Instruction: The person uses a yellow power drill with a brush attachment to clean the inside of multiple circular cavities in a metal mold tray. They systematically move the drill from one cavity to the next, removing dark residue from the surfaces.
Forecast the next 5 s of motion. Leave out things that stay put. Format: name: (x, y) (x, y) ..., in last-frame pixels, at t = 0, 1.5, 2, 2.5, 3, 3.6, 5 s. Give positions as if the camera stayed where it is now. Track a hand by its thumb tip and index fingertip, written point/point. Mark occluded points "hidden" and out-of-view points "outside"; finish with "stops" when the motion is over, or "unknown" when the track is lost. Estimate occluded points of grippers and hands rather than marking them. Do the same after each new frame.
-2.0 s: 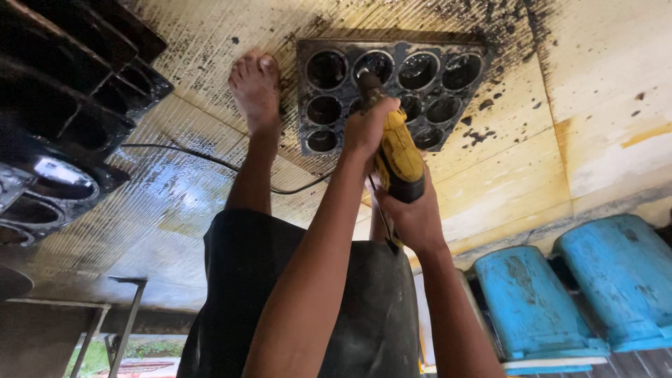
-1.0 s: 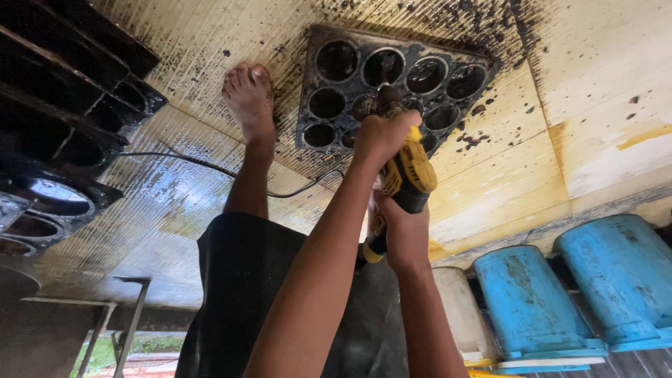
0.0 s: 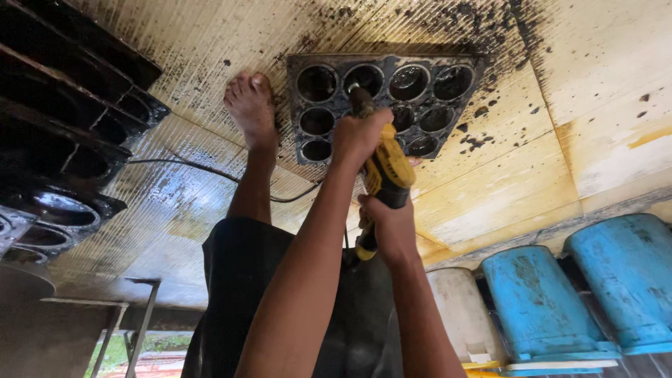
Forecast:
yellow power drill: (388, 168) (401, 171) (407, 169) (391, 170) (384, 168) (386, 169) (396, 174)
left hand: (388, 115)/(376, 133) (408, 120)/(390, 134) (409, 114)/(391, 133) (400, 117)/(386, 135) (385, 110)/(375, 127) (395, 111)/(388, 127) (402, 122)/(385, 137)
right hand: (361, 197)/(368, 190) (373, 199)/(380, 192) (386, 197)/(384, 190) (364, 196)/(374, 187) (357, 196)/(373, 177) (358, 196)/(383, 178) (368, 200)/(371, 196)

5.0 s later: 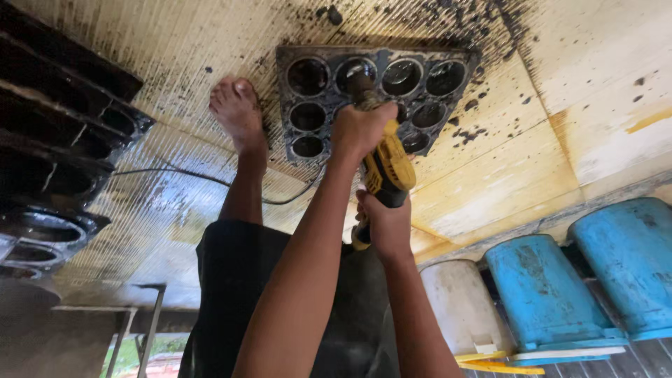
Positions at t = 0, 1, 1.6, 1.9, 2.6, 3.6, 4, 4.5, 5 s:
yellow power drill: (388, 166) (330, 162) (338, 161) (334, 162) (336, 156) (372, 102) (418, 185) (491, 238) (505, 254)
black metal mold tray: (32, 239) (32, 239) (32, 239) (32, 239) (32, 239) outside (19, 232) (305, 165) (351, 122)
left hand: (391, 112)/(376, 128) (324, 110)/(334, 119) (336, 104)/(330, 124) (333, 107)/(328, 122) (342, 105)/(342, 123) (27, 168)/(68, 158) (107, 279)/(116, 280) (310, 205)/(308, 202) (352, 175)/(348, 172)
right hand: (360, 195)/(364, 190) (308, 220)/(357, 157) (314, 202)/(377, 146) (319, 193)/(345, 153) (304, 206)/(365, 142) (368, 140)/(367, 122) (431, 219)/(411, 195) (501, 268)/(482, 243) (511, 285)/(494, 260)

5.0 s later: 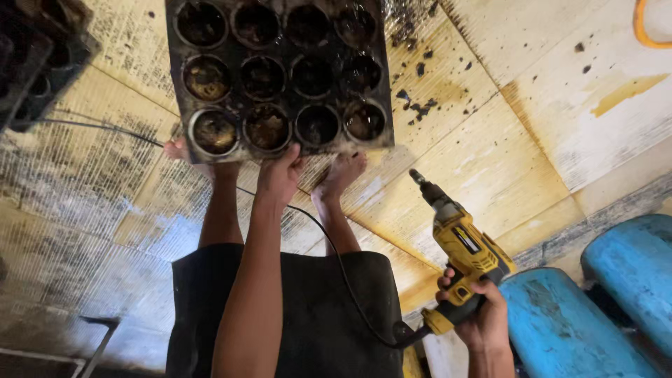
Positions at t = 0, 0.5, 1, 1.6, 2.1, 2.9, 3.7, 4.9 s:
yellow power drill: (467, 247) (406, 177) (395, 168) (375, 173) (382, 182) (374, 181) (369, 188) (334, 175)
black metal mold tray: (284, 76) (305, 70) stops
left hand: (293, 148)/(291, 146) (338, 154)/(333, 159) (305, 134)/(308, 138) (353, 146)/(353, 177) (395, 156)/(386, 164) (387, 148)/(378, 153) (385, 159)/(374, 162) (342, 140)/(343, 143)
right hand: (474, 285)/(456, 258) (395, 220)/(407, 199) (381, 207)/(390, 184) (359, 213)/(371, 192) (357, 213)/(376, 192) (353, 213)/(362, 201) (347, 213)/(360, 195) (309, 201)/(339, 168)

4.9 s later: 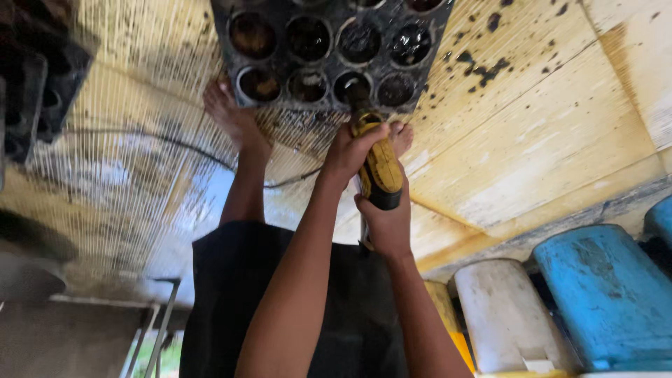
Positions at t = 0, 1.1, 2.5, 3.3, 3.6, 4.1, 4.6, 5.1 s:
yellow power drill: (380, 166) (377, 162) (347, 169) (344, 173) (352, 176) (306, 161) (295, 160) (309, 156)
left hand: (386, 126)/(385, 125) (378, 126)/(382, 132) (346, 134)/(346, 137) (351, 136)/(348, 143) (356, 137)/(338, 139) (299, 122)/(309, 121) (301, 110)/(309, 128) (312, 114)/(318, 129)
right hand: (357, 199)/(385, 158) (354, 197)/(369, 171) (327, 208)/(347, 183) (318, 207)/(333, 190) (323, 209)/(331, 200) (283, 201)/(316, 143) (273, 202)/(308, 149) (278, 200)/(308, 150)

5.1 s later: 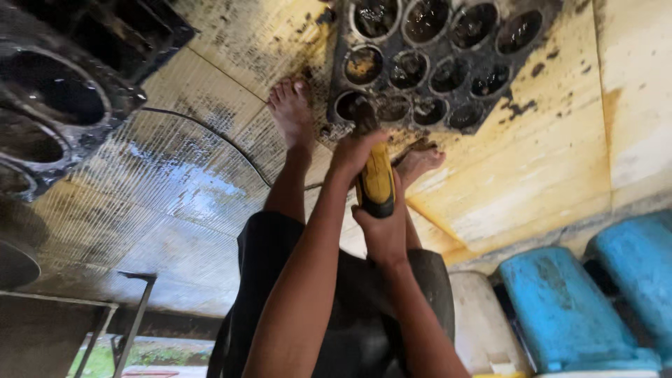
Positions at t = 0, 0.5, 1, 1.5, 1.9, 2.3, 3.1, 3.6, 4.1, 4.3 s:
yellow power drill: (375, 173) (371, 175) (371, 176) (364, 166) (375, 173) (381, 138) (387, 135) (383, 139) (429, 161) (422, 157)
left hand: (381, 135)/(374, 147) (378, 134)/(373, 143) (379, 134)/(367, 144) (371, 123)/(366, 139) (378, 126)/(371, 139) (382, 86)/(381, 100) (398, 83)/(382, 103) (395, 91)/(381, 108) (441, 114)/(428, 131) (429, 108)/(422, 115)
right hand: (352, 211)/(381, 168) (355, 214)/(378, 172) (350, 206)/(365, 184) (345, 202)/(375, 160) (356, 211)/(385, 161) (364, 180)/(395, 125) (366, 172)/(400, 127) (357, 171)/(387, 130) (404, 195)/(439, 160) (405, 190)/(433, 142)

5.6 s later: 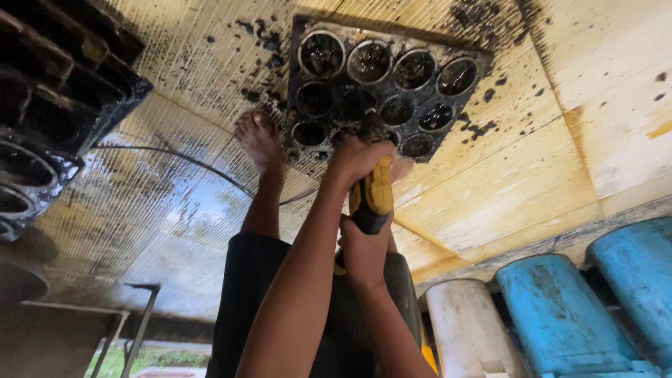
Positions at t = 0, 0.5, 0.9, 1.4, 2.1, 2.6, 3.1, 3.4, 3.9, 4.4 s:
yellow power drill: (372, 189) (389, 200) (424, 186) (423, 189) (415, 191) (468, 215) (456, 198) (453, 204) (463, 199) (457, 198)
left hand: (390, 148)/(374, 154) (399, 146)/(383, 157) (433, 143)/(419, 155) (434, 146)/(420, 156) (429, 152)/(418, 158) (480, 173)/(461, 178) (468, 155)/(454, 163) (468, 157)/(449, 167) stops
right hand: (344, 221)/(368, 199) (372, 232)/(393, 198) (406, 217)/(422, 188) (402, 215)/(424, 180) (399, 216)/(411, 197) (446, 246)/(444, 236) (436, 225)/(448, 207) (438, 226)/(439, 219) (445, 223)/(443, 216) (437, 221)/(447, 208)

